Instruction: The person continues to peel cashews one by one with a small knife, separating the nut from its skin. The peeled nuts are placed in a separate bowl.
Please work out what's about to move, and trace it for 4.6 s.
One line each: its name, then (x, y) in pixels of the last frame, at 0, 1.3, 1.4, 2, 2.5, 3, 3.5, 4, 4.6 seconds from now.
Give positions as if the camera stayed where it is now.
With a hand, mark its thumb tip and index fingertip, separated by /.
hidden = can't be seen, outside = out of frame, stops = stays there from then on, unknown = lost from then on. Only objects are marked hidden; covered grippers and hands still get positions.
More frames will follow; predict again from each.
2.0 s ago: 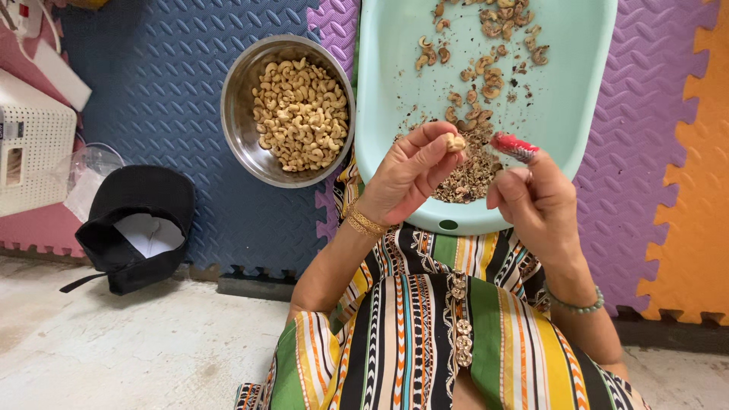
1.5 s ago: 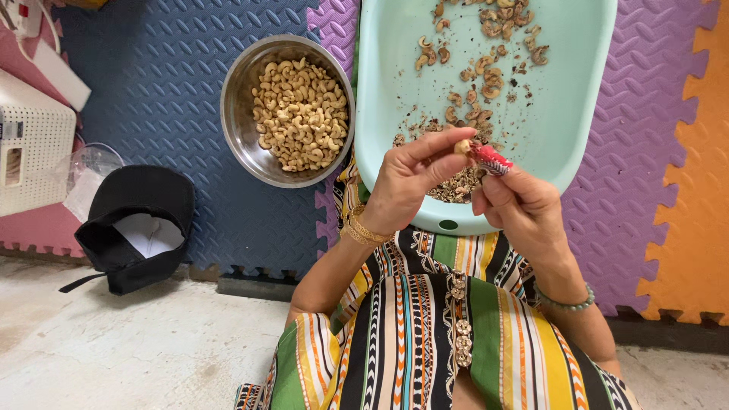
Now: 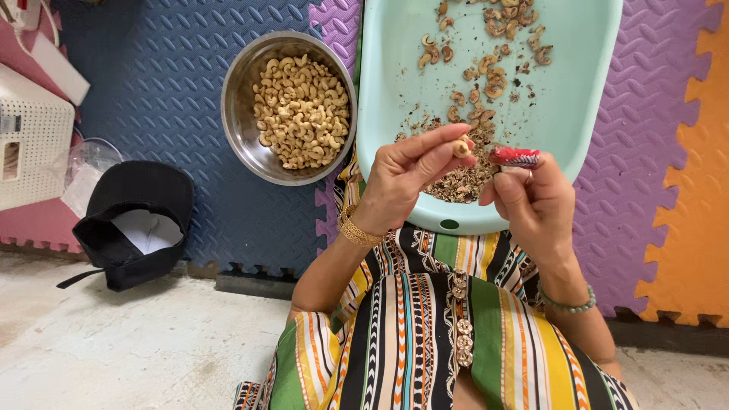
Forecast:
small peeling knife: (510, 164) (506, 163) (508, 166) (529, 163) (543, 164) (537, 167) (502, 173) (502, 178) (509, 174)
cashew nut: (457, 97) (457, 97) (457, 97) (457, 97) (462, 95) (471, 125) (477, 164) (484, 167) (489, 161)
left hand: (454, 151)/(464, 127) (467, 170)/(474, 135) (467, 174)/(472, 133) (355, 132)/(359, 123) (449, 108)/(461, 103) (470, 137)/(481, 112) (477, 177)/(481, 154) (482, 181)/(483, 159) (476, 174)/(481, 152)
right hand: (503, 176)/(501, 155) (505, 175)/(496, 149) (511, 176)/(499, 155) (529, 169)/(516, 160) (546, 169)/(531, 154) (535, 169)/(528, 161) (500, 186)/(494, 162) (496, 186)/(488, 184) (511, 188)/(502, 156)

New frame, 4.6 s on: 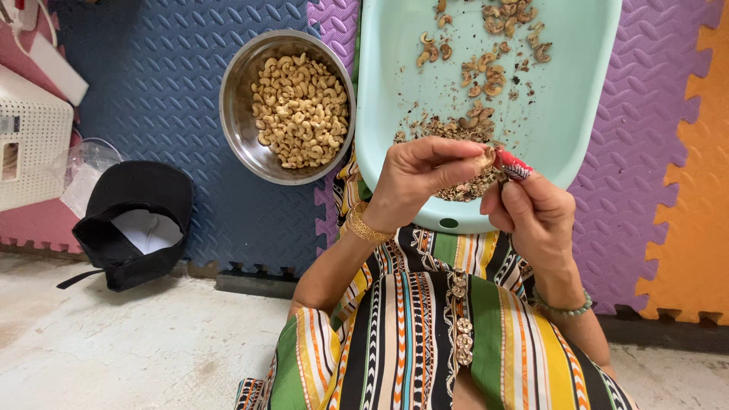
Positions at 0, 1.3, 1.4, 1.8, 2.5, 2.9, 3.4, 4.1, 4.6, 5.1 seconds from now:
cashew nut: (486, 157) (489, 163) (488, 163) (484, 165) (481, 164) (479, 168) (481, 171) (474, 154) (474, 156) (476, 162)
left hand: (473, 171)/(479, 149) (482, 176)/(485, 139) (480, 177)/(482, 140) (473, 181)/(477, 146) (467, 176)/(472, 143) (466, 176)/(476, 144) (464, 174)/(483, 147) (466, 159)/(477, 133) (465, 153)/(480, 133) (465, 160)/(481, 143)
right hand: (509, 185)/(500, 153) (497, 188)/(491, 180) (496, 186)/(489, 178) (494, 183)/(489, 173) (496, 183)/(493, 162) (496, 183)/(495, 163) (499, 183)/(489, 166) (499, 182)/(493, 166) stops

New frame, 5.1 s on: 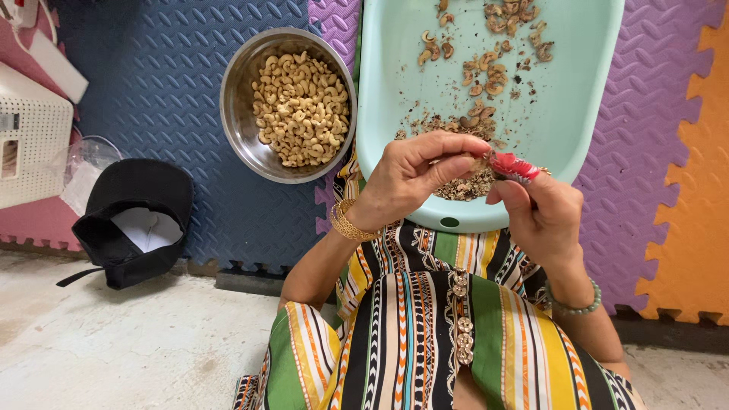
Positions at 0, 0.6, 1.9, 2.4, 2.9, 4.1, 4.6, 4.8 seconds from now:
small peeling knife: (502, 173) (498, 169) (499, 172) (495, 173) (484, 163) (494, 164) (491, 163) (484, 163)
cashew nut: (480, 162) (472, 149) (478, 151) (474, 154) (468, 147) stops
left hand: (468, 160)/(485, 142) (468, 162)/(481, 129) (465, 165)/(483, 139) (461, 167)/(477, 141) (457, 155)/(466, 131) (460, 160)/(472, 135) (459, 156)/(467, 131) (459, 152)/(467, 128)
right hand: (505, 183)/(498, 166) (500, 178)/(494, 154) (499, 192)/(496, 204) (494, 190)/(490, 201) (486, 178)/(479, 177) (491, 183)/(486, 202) (490, 178)/(485, 159) (482, 178)/(478, 168)

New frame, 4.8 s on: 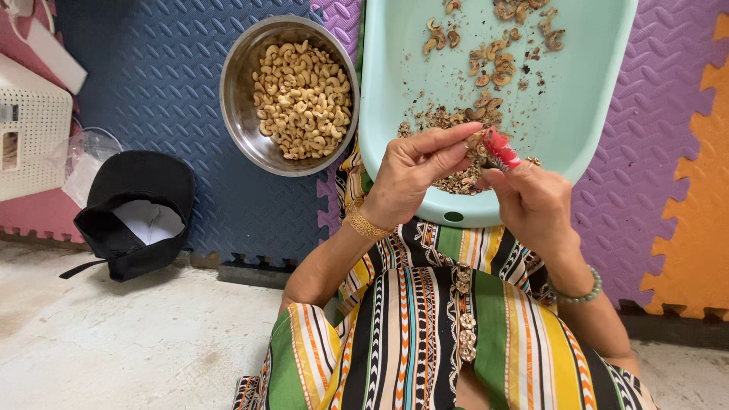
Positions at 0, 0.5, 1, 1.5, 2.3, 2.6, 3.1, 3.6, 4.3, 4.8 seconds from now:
small peeling knife: (490, 157) (490, 152) (501, 152) (495, 153) (502, 151) (503, 151) (500, 153) (488, 151) (507, 160) (502, 157)
left hand: (465, 146)/(473, 121) (467, 141)/(472, 118) (470, 147)/(480, 121) (466, 146)/(475, 123) (471, 142)/(480, 121) (472, 141)/(479, 115) (472, 152)/(484, 124) (471, 140)/(478, 115) (469, 140)/(480, 113) (474, 139)/(485, 111)
right hand: (487, 172)/(484, 162) (490, 159)/(483, 160) (498, 168)/(495, 158) (496, 167)/(490, 149) (501, 161)/(493, 149) (501, 166)/(498, 150) (504, 169)/(498, 179) (497, 163)/(483, 155) (508, 174)/(498, 148) (502, 170)/(493, 144)

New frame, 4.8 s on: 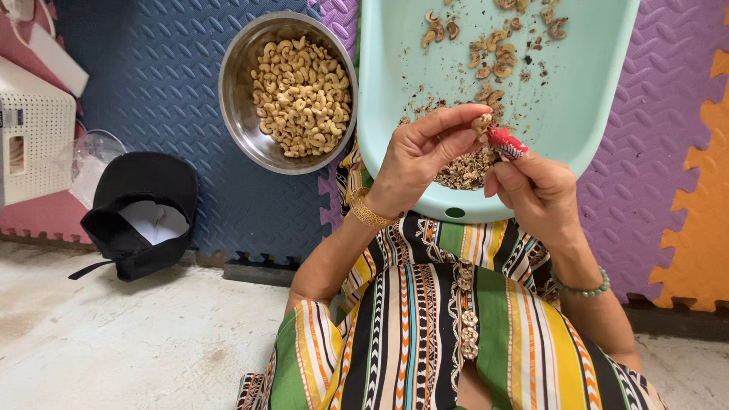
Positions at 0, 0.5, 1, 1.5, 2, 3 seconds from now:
small peeling knife: (501, 150) (497, 149) (500, 147) (491, 146) stops
left hand: (471, 133)/(482, 105) (470, 131)/(479, 106) (470, 131)/(480, 108) (466, 125)/(473, 109) (460, 123)/(472, 110) (454, 123)/(467, 112)
right hand: (502, 165)/(491, 138) (503, 163)/(491, 148) (498, 156)/(493, 137) (497, 156)/(487, 150) (487, 156)/(478, 154) (490, 165)/(480, 138)

